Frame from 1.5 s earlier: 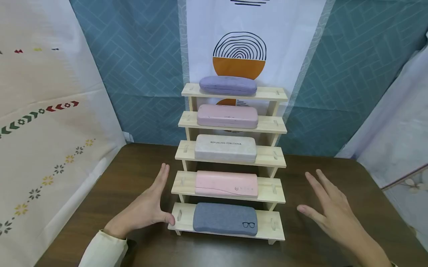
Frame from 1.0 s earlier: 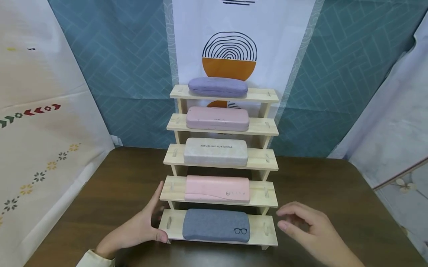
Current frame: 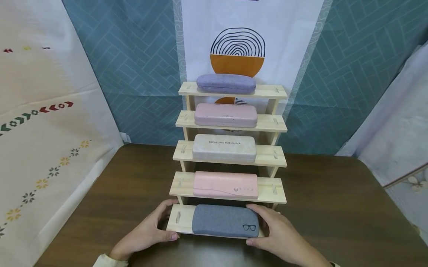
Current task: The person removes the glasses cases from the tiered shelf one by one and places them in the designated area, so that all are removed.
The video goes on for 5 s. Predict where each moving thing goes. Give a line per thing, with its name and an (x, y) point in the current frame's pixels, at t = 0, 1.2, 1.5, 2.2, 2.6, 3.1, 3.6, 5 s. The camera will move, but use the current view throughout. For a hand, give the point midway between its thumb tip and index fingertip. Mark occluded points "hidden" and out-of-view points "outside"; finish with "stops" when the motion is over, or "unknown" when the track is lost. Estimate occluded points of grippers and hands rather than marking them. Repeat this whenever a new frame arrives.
blue-gray glasses case: (225, 221) (266, 229) (298, 210) (322, 189) (327, 194) (322, 206) (322, 216) (326, 229)
right hand: (244, 223) (287, 220) (319, 206) (344, 193) (345, 196) (338, 205) (338, 212) (342, 229)

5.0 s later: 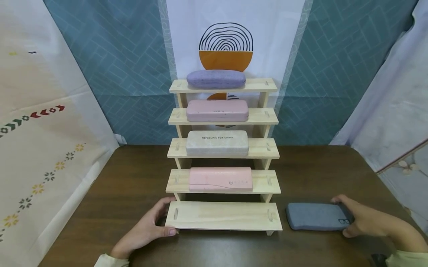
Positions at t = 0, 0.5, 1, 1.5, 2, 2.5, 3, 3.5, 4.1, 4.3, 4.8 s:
light pink flap glasses case: (221, 179) (221, 179) (221, 179) (224, 178) (233, 180) (246, 182) (263, 179) (284, 180) (307, 176) (313, 178) (326, 180)
right hand: (337, 216) (299, 187) (245, 178) (246, 179) (254, 175) (268, 176) (284, 175) (305, 178) (326, 177) (332, 177) (342, 180)

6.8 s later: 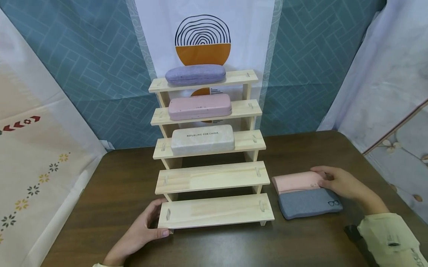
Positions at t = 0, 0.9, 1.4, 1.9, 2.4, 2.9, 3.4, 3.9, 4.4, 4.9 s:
white glasses case with lettering: (203, 139) (203, 139) (203, 139) (203, 139) (203, 139) (204, 141) (221, 143) (246, 148) (268, 143) (287, 142)
right hand: (313, 177) (313, 168) (281, 144) (239, 130) (227, 135) (223, 140) (239, 141) (266, 145) (289, 142) (308, 141)

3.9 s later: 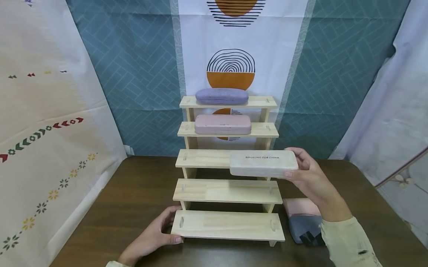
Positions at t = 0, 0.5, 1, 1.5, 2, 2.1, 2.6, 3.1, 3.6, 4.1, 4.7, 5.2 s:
white glasses case with lettering: (263, 163) (285, 161) (303, 162) (314, 164) (317, 169) (316, 170) (314, 176) (315, 181) (312, 181) (311, 182) stops
right hand: (283, 162) (305, 162) (322, 163) (333, 167) (337, 172) (336, 173) (331, 176) (330, 180) (327, 179) (322, 183) (320, 188) (319, 187)

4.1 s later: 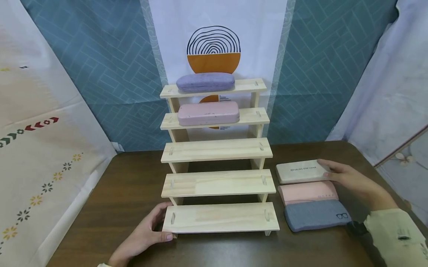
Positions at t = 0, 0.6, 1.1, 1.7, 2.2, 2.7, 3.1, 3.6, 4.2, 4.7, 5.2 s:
mauve pink hard glasses case: (209, 113) (209, 113) (209, 113) (209, 113) (209, 113) (208, 113) (213, 115) (223, 115) (248, 109) (275, 109) (298, 112)
right hand: (318, 168) (316, 173) (315, 172) (315, 159) (248, 112) (226, 110) (227, 112) (238, 114) (265, 109) (291, 109) (316, 114)

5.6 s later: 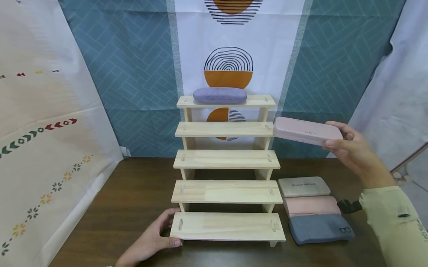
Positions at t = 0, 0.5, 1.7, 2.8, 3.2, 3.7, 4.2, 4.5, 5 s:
mauve pink hard glasses case: (308, 131) (312, 138) (302, 160) (298, 169) stops
right hand: (323, 133) (327, 139) (313, 161) (311, 168) (313, 163) (304, 118) (270, 83) (245, 84) (231, 95)

